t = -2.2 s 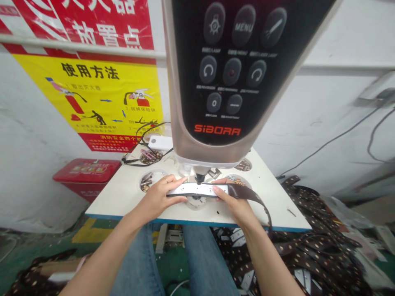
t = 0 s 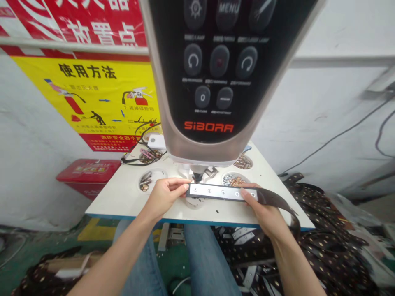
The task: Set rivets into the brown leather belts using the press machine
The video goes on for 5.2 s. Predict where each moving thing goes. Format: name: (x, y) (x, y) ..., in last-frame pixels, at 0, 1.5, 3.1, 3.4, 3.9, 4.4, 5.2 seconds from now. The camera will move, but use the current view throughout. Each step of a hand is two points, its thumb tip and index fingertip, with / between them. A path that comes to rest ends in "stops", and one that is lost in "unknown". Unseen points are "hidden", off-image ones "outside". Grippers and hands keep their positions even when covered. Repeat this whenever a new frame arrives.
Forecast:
brown studded leather belt: hidden hidden (352, 267) outside (244, 279) (232, 216) (222, 189)

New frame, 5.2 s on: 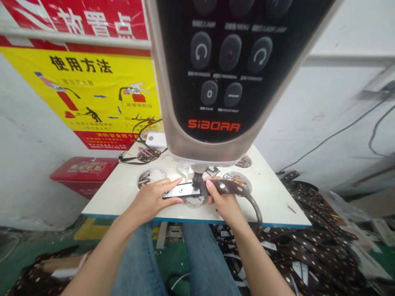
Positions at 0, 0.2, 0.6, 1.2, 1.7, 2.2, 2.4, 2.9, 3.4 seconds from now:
brown studded leather belt: (222, 187) (233, 204) (224, 189) (234, 206) (231, 188) (240, 194) (253, 207) (246, 192) (262, 205)
left hand: (180, 198)/(181, 177) (188, 217)/(189, 188) (185, 195)/(187, 176) (189, 216)/(191, 188) (179, 193)/(183, 178) (178, 203)/(181, 179) (171, 197)/(173, 192) (179, 191)/(174, 185) (183, 197)/(177, 187)
right hand: (208, 180)/(205, 182) (209, 195)/(209, 191) (208, 184)/(207, 182) (205, 199)/(205, 193) (209, 185)/(208, 183) (217, 189)/(215, 188) (229, 198)/(227, 197) (224, 188)/(222, 185) (236, 196)/(234, 195)

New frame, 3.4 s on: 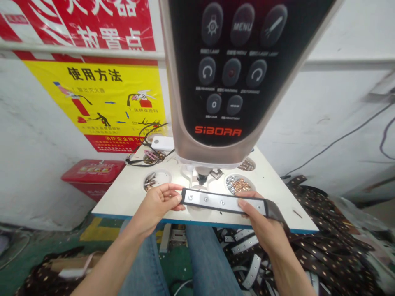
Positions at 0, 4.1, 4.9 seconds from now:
brown studded leather belt: hidden outside (223, 191)
left hand: (188, 198)/(182, 189) outside/(241, 264) (182, 200)/(181, 181)
right hand: (240, 199)/(238, 198) outside/(295, 290) (212, 186)/(213, 185)

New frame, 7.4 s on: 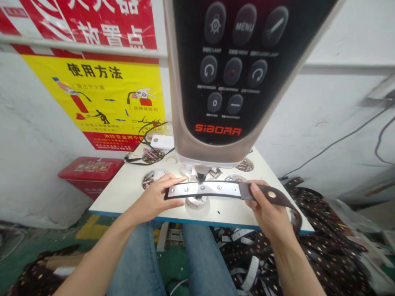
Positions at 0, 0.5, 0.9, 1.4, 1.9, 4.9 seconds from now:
brown studded leather belt: (248, 191) (248, 195) (249, 194) (272, 203) (263, 197) hidden
left hand: (183, 198)/(186, 181) (181, 186)/(180, 177) (184, 186)/(182, 177) (195, 191)/(190, 183) (196, 185)/(189, 181) unknown
right hand: (251, 187)/(246, 189) (251, 189)/(248, 190) (251, 187)/(249, 189) (275, 198)/(272, 199) (267, 190)/(264, 193) unknown

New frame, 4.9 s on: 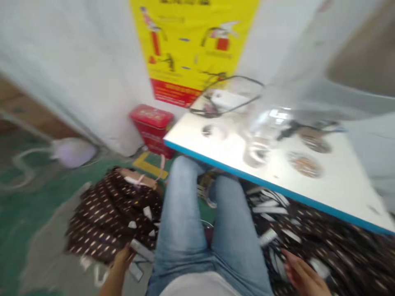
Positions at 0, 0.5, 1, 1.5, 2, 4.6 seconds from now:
brown studded leather belt: hidden (281, 218) (320, 227) (349, 234) (299, 169) (322, 155)

